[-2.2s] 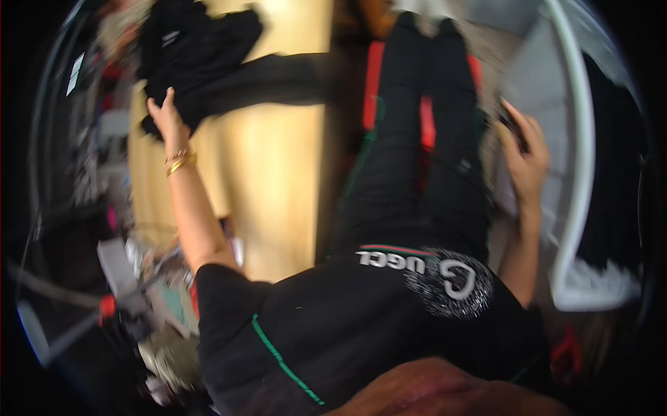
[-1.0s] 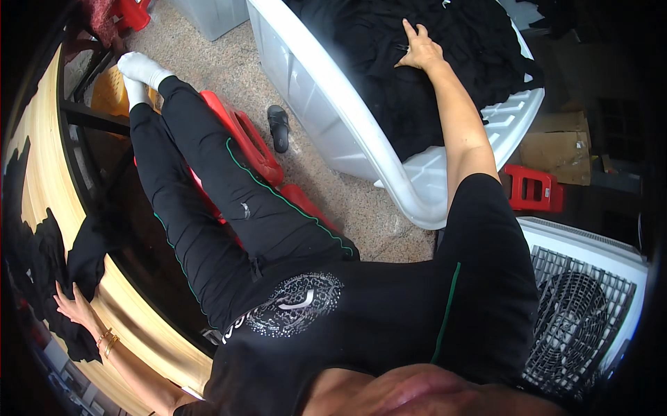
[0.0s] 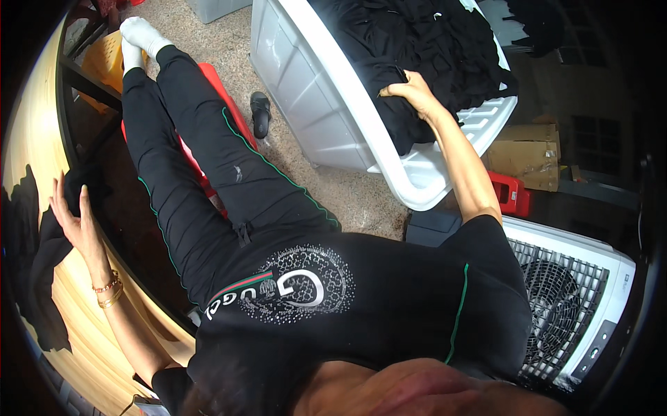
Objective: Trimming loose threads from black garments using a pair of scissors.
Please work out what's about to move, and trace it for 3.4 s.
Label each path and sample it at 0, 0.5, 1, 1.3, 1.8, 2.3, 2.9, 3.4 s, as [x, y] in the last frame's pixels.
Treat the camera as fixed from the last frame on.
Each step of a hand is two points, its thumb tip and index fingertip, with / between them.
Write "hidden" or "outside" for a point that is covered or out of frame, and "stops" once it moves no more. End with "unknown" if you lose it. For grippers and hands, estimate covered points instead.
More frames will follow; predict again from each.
large white plastic bin: [380, 88] [372, 110] [372, 104] [386, 90] [367, 88] [379, 95] [373, 117] [382, 105]
bunch of black garments: hidden hidden hidden hidden [423, 90] [428, 96] [422, 104] [419, 109]
left hand: [79, 188]/[61, 172] [106, 174]/[88, 152] [328, 129]/[341, 93] [339, 128]/[341, 124] [334, 145]/[333, 135] [338, 137]/[339, 129] [351, 126]/[357, 104] [366, 124]/[368, 103]
right hand: [386, 92]/[382, 88] [369, 116]/[366, 106] [392, 121]/[385, 96] [430, 64]/[454, 60] [423, 67]/[445, 62] [430, 85]/[441, 82] [430, 98]/[430, 93] [361, 171]/[369, 140]

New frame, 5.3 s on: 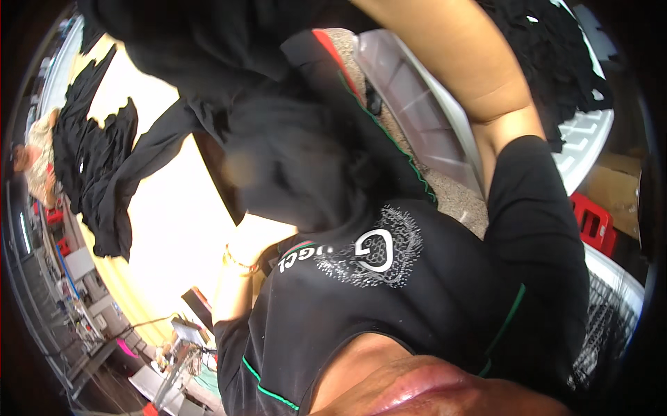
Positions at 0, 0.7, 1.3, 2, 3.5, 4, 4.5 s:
small black thread scissors: hidden hidden [544, 94] [547, 100] [541, 89] [532, 33] [517, 14]
bunch of black garments: [271, 135] [313, 104] [297, 117] [253, 129] hidden [328, 165] [328, 165]
bunch of black garments: hidden hidden [503, 102] [509, 108] [364, 85] [274, 79] [297, 54]
left hand: [269, 219]/[273, 200] [312, 83]/[299, 45] [314, 20]/[316, 18] [133, 130]/[136, 125] [203, 116]/[206, 109] [199, 140]/[203, 131] [289, 65]/[295, 68]
right hand: outside [468, 10]/[465, 5] [529, 82]/[551, 95] [536, 99]/[544, 103] [506, 94]/[490, 75] [509, 28]/[517, 26] [498, 12]/[524, 12]

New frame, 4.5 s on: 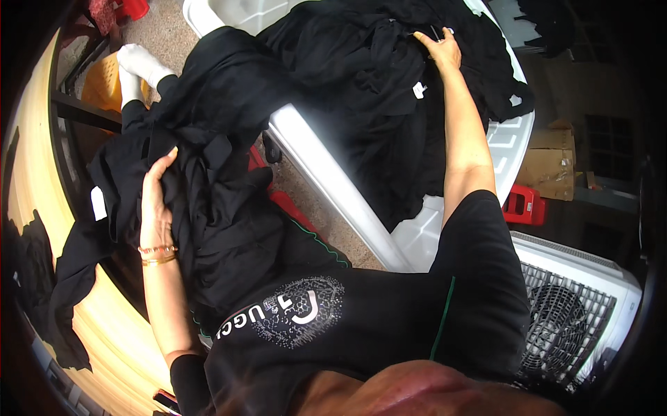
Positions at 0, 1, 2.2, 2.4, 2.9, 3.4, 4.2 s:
small black thread scissors: [436, 34] [444, 55] hidden hidden [260, 103] [207, 258] [247, 155]
bunch of black garments: [182, 130] [186, 145] [179, 341] [175, 293] [196, 240] hidden hidden
black garment: hidden hidden hidden hidden hidden [146, 205] [177, 236]
left hand: [173, 154]/[181, 152] [180, 149]/[183, 141] [117, 341]/[103, 320] [122, 299]/[129, 278] [145, 270]/[134, 257] [178, 239]/[151, 200] [146, 227]/[139, 212]
right hand: [413, 35]/[444, 30] [431, 58]/[440, 58] unknown

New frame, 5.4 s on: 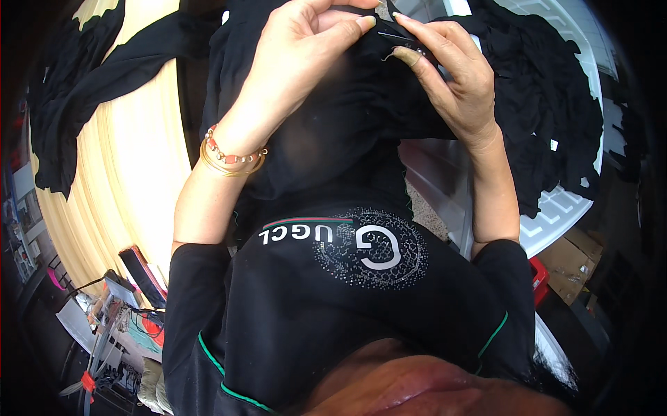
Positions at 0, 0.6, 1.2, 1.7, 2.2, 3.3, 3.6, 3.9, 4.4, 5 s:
small black thread scissors: [412, 44] [436, 48] [454, 43] [422, 51] [430, 55] [458, 41] [459, 47] [403, 63] [372, 81] [366, 90]
black garment: [333, 78] [341, 86] [345, 87] [344, 92] [343, 97] [348, 99] [345, 99] [334, 107] [332, 114] [329, 115]
left hand: [363, 22]/[372, 5] [384, 27]/[398, 10] [359, 41]/[372, 27] unknown
right hand: [400, 55]/[397, 17] [406, 48]/[401, 29] [422, 46]/[433, 12] [402, 63]/[397, 27] [406, 57]/[399, 31] [427, 28]/[426, 38] [425, 37]/[429, 43] [386, 75]/[379, 29] [375, 93]/[368, 56] [383, 114]/[389, 74]

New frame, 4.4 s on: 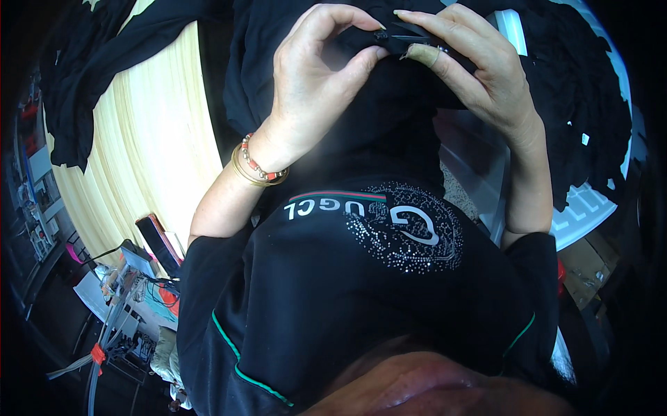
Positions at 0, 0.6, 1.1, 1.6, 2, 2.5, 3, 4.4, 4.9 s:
small black thread scissors: [415, 38] [413, 42] [409, 42] [398, 42] [396, 41] [395, 38] [456, 4] [415, 29] [467, 13]
black garment: [370, 73] [366, 74] [364, 74] [358, 77] [358, 76] [359, 77] [369, 59] [345, 61] [70, 114]
left hand: [378, 55]/[374, 23] [368, 52]/[368, 24] [371, 49]/[364, 24] [363, 45]/[354, 25] [366, 46]/[357, 26] [378, 56]/[360, 46] [376, 44]/[361, 26] [306, 10]/outside unknown
right hand: [418, 52]/[411, 14] [430, 70]/[439, 26] [428, 71]/[438, 26] [402, 64]/[383, 27] [402, 63]/[383, 26] [410, 53]/[390, 22] [444, 13]/outside [417, 47]/[405, 13] outside

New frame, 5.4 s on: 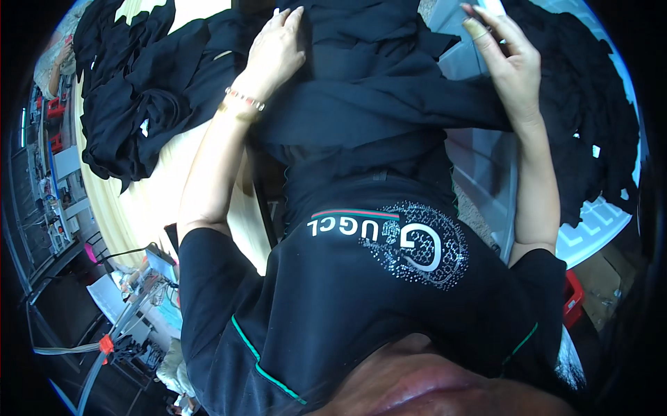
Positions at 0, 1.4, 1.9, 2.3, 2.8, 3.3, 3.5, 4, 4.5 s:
small black thread scissors: [490, 29] hidden hidden hidden [493, 9] [434, 15] [424, 17] [416, 2] outside
black garment: [360, 47] outside hidden outside [362, 82] [348, 81] [355, 72] [352, 60] [351, 48]
left hand: [293, 39]/[301, 11] [386, 60]/[369, 28] outside unknown

